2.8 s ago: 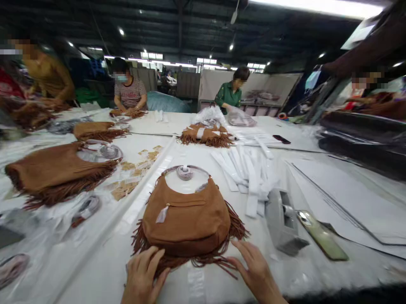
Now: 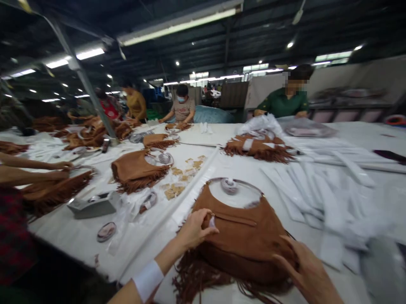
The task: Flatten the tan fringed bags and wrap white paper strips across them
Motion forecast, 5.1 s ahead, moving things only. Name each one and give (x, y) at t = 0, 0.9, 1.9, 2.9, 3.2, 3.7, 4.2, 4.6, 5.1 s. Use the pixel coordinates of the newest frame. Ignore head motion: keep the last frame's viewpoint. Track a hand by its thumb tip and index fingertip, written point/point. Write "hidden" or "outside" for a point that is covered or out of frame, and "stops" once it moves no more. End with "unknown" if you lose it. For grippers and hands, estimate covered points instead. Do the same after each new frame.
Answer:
tan fringed bag: (236, 234) (236, 240) stops
left hand: (220, 231)/(215, 217) (228, 271)/(232, 274) (211, 269)/(226, 264) (224, 272)/(236, 273) (217, 264)/(213, 261) (213, 247)/(208, 249) (216, 244)/(212, 243) (226, 256)/(240, 257) (236, 267)/(246, 256)
right hand: (279, 256)/(283, 241) (258, 282)/(254, 283) (275, 291)/(252, 272) (266, 286)/(244, 273) (263, 282)/(264, 282) (259, 265)/(265, 273) (258, 253)/(257, 259) (252, 248)/(250, 251) (255, 251)/(250, 251)

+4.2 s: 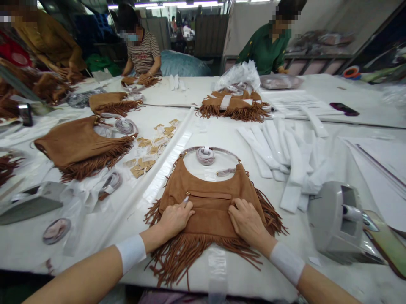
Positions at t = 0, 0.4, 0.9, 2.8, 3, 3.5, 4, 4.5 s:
white foam strip: hidden hidden hidden (278, 153) (221, 190) (199, 216) (213, 218) (215, 218)
left hand: (192, 212)/(188, 210) (202, 224)/(215, 221) (211, 231)/(221, 217) (216, 235)/(227, 224) (217, 232)/(227, 218) (220, 240)/(220, 227) (216, 228)/(208, 221) (216, 224)/(208, 222)
right hand: (231, 212)/(231, 215) (226, 209)/(224, 210) (228, 209)/(224, 210) (299, 180)/(294, 169) (250, 203)/(241, 193) (231, 215)/(218, 210) (232, 226)/(228, 216) (221, 229)/(222, 220)

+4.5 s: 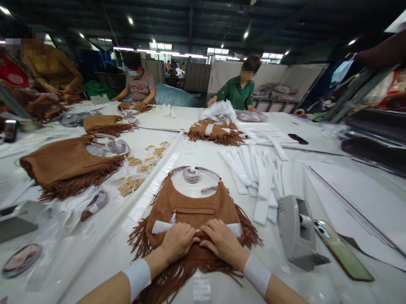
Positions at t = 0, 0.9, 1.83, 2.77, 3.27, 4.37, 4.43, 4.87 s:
translucent white paper band: (202, 287) (202, 287) (197, 185) (193, 169) (195, 218) (199, 210) (197, 210) (195, 225)
left hand: (198, 237)/(191, 236) (192, 237)/(198, 231) (192, 239)/(197, 229) (192, 240)/(197, 229) (189, 242)/(193, 237) unknown
right hand: (202, 241)/(203, 233) (202, 225)/(201, 228) (194, 190)/(195, 188) (194, 169)/(194, 171) (202, 238)/(192, 237) (196, 221)/(188, 211) (195, 221)/(188, 209) (209, 288)/(201, 274)

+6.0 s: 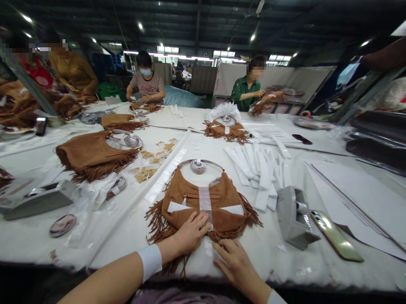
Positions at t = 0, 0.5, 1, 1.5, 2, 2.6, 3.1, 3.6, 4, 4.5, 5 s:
left hand: (201, 236)/(211, 225) (208, 235)/(211, 225) (207, 233)/(211, 225) (205, 235)/(211, 225) (207, 234)/(210, 224) (205, 216)/(209, 204) (209, 237)/(210, 218) (210, 240)/(212, 220) (215, 241)/(212, 218) (213, 242)/(211, 223) (213, 242)/(211, 223)
right hand: (219, 255)/(213, 247) (217, 251)/(209, 245) (210, 253)/(203, 252) (210, 256)/(202, 253) (215, 226)/(205, 224) (210, 210)/(208, 214) (208, 210)/(209, 210) (220, 216)/(218, 220) (212, 224)/(204, 214) (223, 240)/(218, 233) (225, 244)/(227, 241)

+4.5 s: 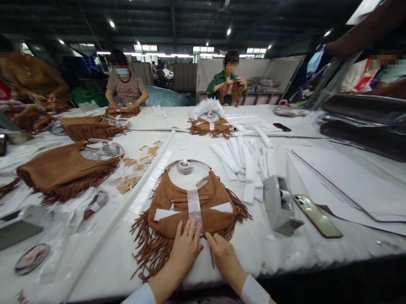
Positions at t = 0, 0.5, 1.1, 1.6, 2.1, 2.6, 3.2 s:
left hand: (204, 243)/(201, 224) (204, 244)/(201, 224) (201, 242)/(201, 224) (199, 240)/(202, 225) (207, 251)/(209, 234) (197, 243)/(201, 228) (198, 241)/(201, 226)
right hand: (213, 240)/(208, 233) (215, 244)/(217, 241) (225, 252)/(216, 251) (237, 270)/(231, 272) (308, 213)/(301, 218) (308, 222)/(307, 226) (298, 243)/(295, 247)

